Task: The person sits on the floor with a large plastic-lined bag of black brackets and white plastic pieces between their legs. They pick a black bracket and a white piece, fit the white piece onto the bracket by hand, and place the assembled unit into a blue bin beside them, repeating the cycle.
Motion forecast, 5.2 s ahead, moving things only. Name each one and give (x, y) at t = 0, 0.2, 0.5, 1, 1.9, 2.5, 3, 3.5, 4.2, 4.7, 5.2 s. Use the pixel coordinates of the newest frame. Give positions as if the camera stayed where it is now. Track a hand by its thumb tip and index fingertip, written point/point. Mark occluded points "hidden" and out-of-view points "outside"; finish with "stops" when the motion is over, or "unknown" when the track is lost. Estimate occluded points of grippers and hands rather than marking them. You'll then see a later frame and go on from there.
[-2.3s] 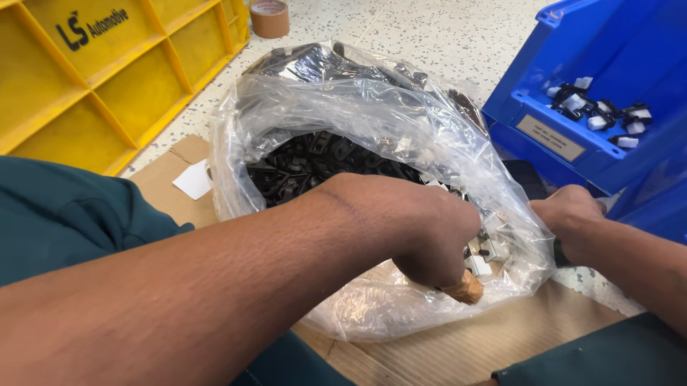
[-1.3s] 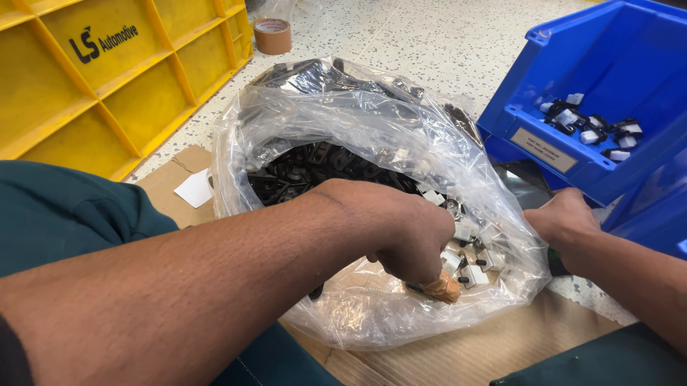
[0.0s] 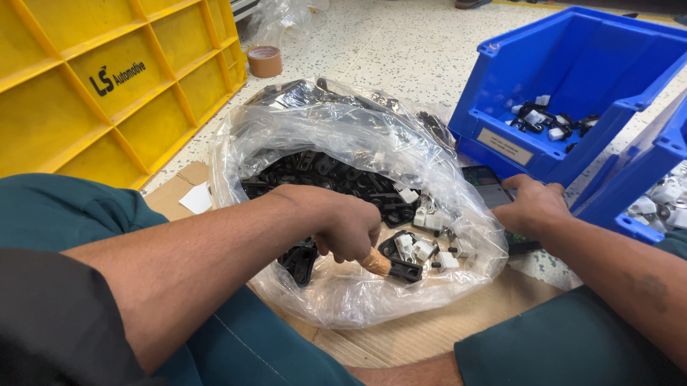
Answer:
white plastic piece with metal tab: hidden hidden hidden hidden (362, 232) (362, 232) (363, 230) (484, 190) (504, 141) (449, 168) (475, 135)
black oval bracket: hidden hidden hidden hidden hidden hidden hidden hidden (351, 186) (418, 178) (454, 133)
left hand: (346, 253)/(356, 253) (361, 246)/(367, 249) (363, 240)/(362, 242) (349, 242)/(348, 242) (356, 292)/(330, 271) (326, 163)/(340, 154) (357, 183)/(361, 181) (369, 209)/(369, 196) (381, 158)/(378, 171) (422, 155)/(424, 176) (445, 141)/(459, 131)
right hand: (487, 218)/(508, 186) (481, 217)/(483, 196) (486, 211)/(513, 194) (477, 204)/(528, 183) (483, 225)/(515, 230) (484, 169)/(496, 161) (369, 238)/(364, 214) (494, 181)/(482, 168) (527, 132)/(511, 125) (457, 184)/(450, 154) (505, 154)/(475, 126)

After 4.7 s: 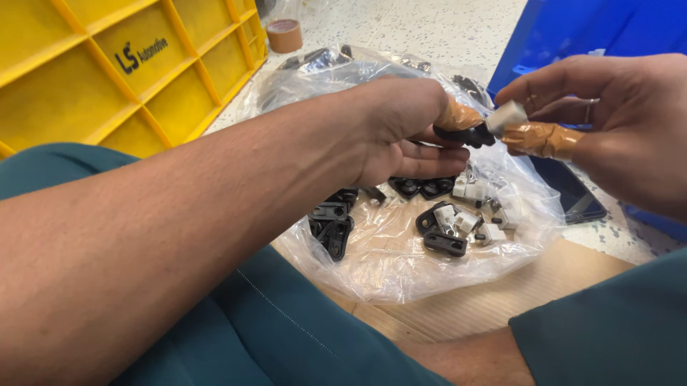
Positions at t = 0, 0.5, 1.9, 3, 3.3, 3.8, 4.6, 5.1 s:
white plastic piece with metal tab: (506, 117) (539, 72) (493, 77) (567, 55) (422, 113) (440, 80) (450, 74) (470, 97)
black oval bracket: (465, 134) (509, 79) (493, 102) (521, 93) (406, 137) (438, 109) (452, 98) (468, 119)
left hand: (470, 106)/(473, 132) (497, 89)/(512, 79) (476, 100)/(488, 77) (478, 56)/(504, 55) (394, 91)/(403, 104) (418, 69)/(427, 81) (438, 63)/(450, 74) (456, 79)/(465, 95)
right hand: (513, 138)/(503, 104) (577, 95)/(538, 65) (529, 99)/(501, 91) outside outside unknown

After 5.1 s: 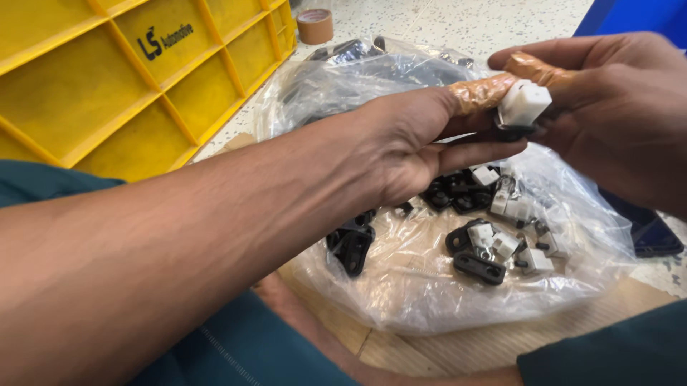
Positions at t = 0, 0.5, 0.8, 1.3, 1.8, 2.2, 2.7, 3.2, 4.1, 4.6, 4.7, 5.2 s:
white plastic piece with metal tab: (524, 104) (540, 118) (537, 119) (458, 89) (508, 88) (507, 77) hidden hidden hidden hidden hidden hidden
black oval bracket: (515, 130) (524, 141) (520, 146) (499, 117) (542, 132) (537, 112) hidden hidden hidden hidden hidden hidden
black oval bracket: (479, 268) (479, 268) (479, 268) (479, 268) (479, 268) (479, 268) (484, 272) (406, 136) (471, 113) (476, 104) (474, 98) (507, 117)
white plastic piece with metal tab: (481, 238) (481, 238) (481, 238) (481, 238) (481, 238) (481, 238) (485, 239) (489, 241) (487, 77) (493, 65) (482, 60) (504, 93)
left hand: (506, 82)/(514, 101) (517, 93)/(519, 112) (518, 102)/(515, 117) (496, 104)/(493, 111) (519, 103)/(520, 118) (520, 100)/(512, 108) (485, 232)/(497, 218) (421, 150)/(404, 125) (467, 90)/(473, 106) (467, 93)/(478, 66) (467, 87)/(478, 64) (481, 79)/(492, 96)
right hand: (528, 68)/(493, 69) (537, 43)/(487, 71) (531, 63)/(499, 84) (531, 72)/(498, 100) (534, 71)/(506, 85) (539, 56)/(504, 77) (569, 112)/(550, 92) (477, 241)/(479, 212) (494, 102)/(502, 71) (516, 91)/(500, 84) (519, 94)/(494, 91) (534, 58)/(490, 73)

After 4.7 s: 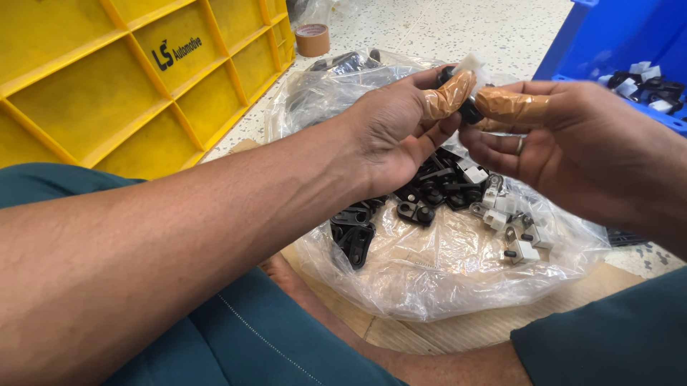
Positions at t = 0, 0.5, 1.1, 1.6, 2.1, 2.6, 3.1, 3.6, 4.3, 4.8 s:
black oval bracket: (465, 104) (493, 120) (503, 104) (521, 134) (472, 86) (494, 98) (513, 108) (524, 113) hidden hidden
white plastic piece with metal tab: (470, 71) (490, 99) (504, 80) (531, 111) (490, 71) (465, 74) (487, 81) (500, 77) hidden hidden
black oval bracket: (415, 213) (415, 213) (415, 213) (415, 213) (415, 213) (415, 213) (415, 213) (415, 213) (415, 213) (400, 173)
white plastic piece with metal tab: (523, 251) (523, 251) (523, 251) (523, 251) (523, 251) (523, 251) (523, 251) (523, 251) (523, 251) (490, 249)
left hand: (458, 94)/(467, 75) (470, 87)/(481, 103) (485, 69)/(499, 79) (511, 82)/(513, 98) (473, 51)/(474, 88) (474, 92)/(479, 84) (484, 77)/(501, 94) (503, 89)/(527, 81) (414, 124)/(410, 116) (420, 209)/(429, 206)
right hand: (503, 100)/(482, 98) (516, 69)/(478, 82) (525, 65)/(490, 62) (515, 42)/(478, 68) (513, 70)/(490, 85) (529, 56)/(502, 83) (529, 75)/(505, 81) (521, 64)/(496, 68) (546, 77)/(548, 78) (484, 265)/(471, 239)

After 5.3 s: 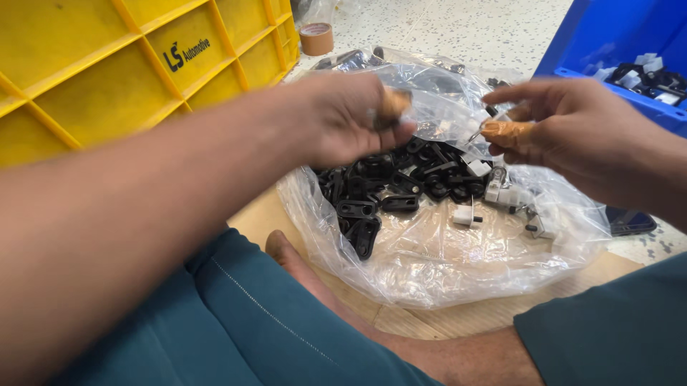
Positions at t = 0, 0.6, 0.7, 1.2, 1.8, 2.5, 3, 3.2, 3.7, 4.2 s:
black oval bracket: (384, 116) (451, 124) (456, 116) (493, 63) (482, 108) (489, 128) (497, 91) (496, 94) (508, 110) (484, 93)
white plastic piece with metal tab: (497, 122) (478, 117) (483, 101) (495, 99) (491, 72) (490, 102) (518, 67) (511, 69) (520, 85) (499, 69)
left hand: (405, 94)/(407, 107) (462, 104)/(467, 115) (463, 100)/(472, 102) (472, 81)/(480, 62) (471, 85)/(478, 90) (482, 90)/(495, 102) (482, 68)/(496, 72) (492, 72)/(509, 79) (500, 72)/(507, 84) (476, 52)/(484, 72)
right hand: (498, 131)/(488, 110) (485, 138)/(479, 103) (490, 122)/(487, 88) (512, 78)/(484, 86) (514, 75)/(505, 64) (519, 61)/(499, 57) (529, 66)/(502, 50) (527, 41)/(490, 51) (519, 37)/(484, 56) (523, 74)/(500, 86)

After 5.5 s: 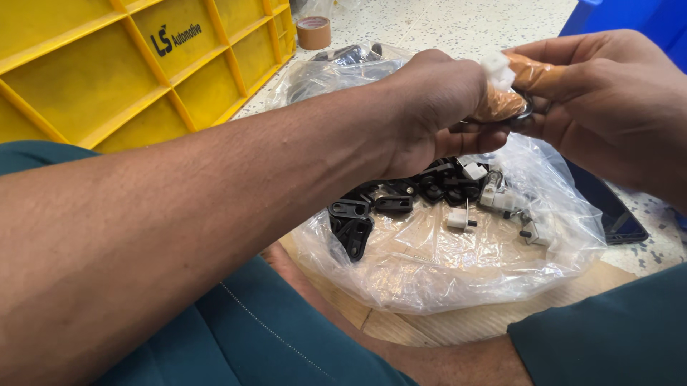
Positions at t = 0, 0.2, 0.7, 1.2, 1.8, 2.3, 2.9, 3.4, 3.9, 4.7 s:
black oval bracket: (393, 204) (393, 204) (393, 204) (408, 203) (423, 49) (455, 79) (515, 40) (495, 85) (490, 79) (520, 79)
white plastic piece with metal tab: (458, 219) (458, 219) (458, 219) (457, 221) (498, 75) (486, 68) (512, 76) (511, 47) (491, 44) (530, 53)
left hand: (509, 86)/(518, 107) (505, 85)/(511, 102) (438, 120)/(433, 114) (392, 206)/(402, 197) (421, 68)/(422, 78) (461, 56)/(458, 75) (487, 63)/(494, 35) (476, 63)/(491, 67) (470, 40)/(487, 44) (510, 60)/(524, 67)
right hand: (521, 58)/(492, 68) (516, 57)/(487, 69) (590, 33)/(575, 29) (453, 233)/(440, 211) (517, 94)/(497, 73) (490, 79)/(493, 49) (515, 56)/(485, 65) (526, 58)/(515, 40) (522, 71)/(495, 72) (547, 33)/(515, 40)

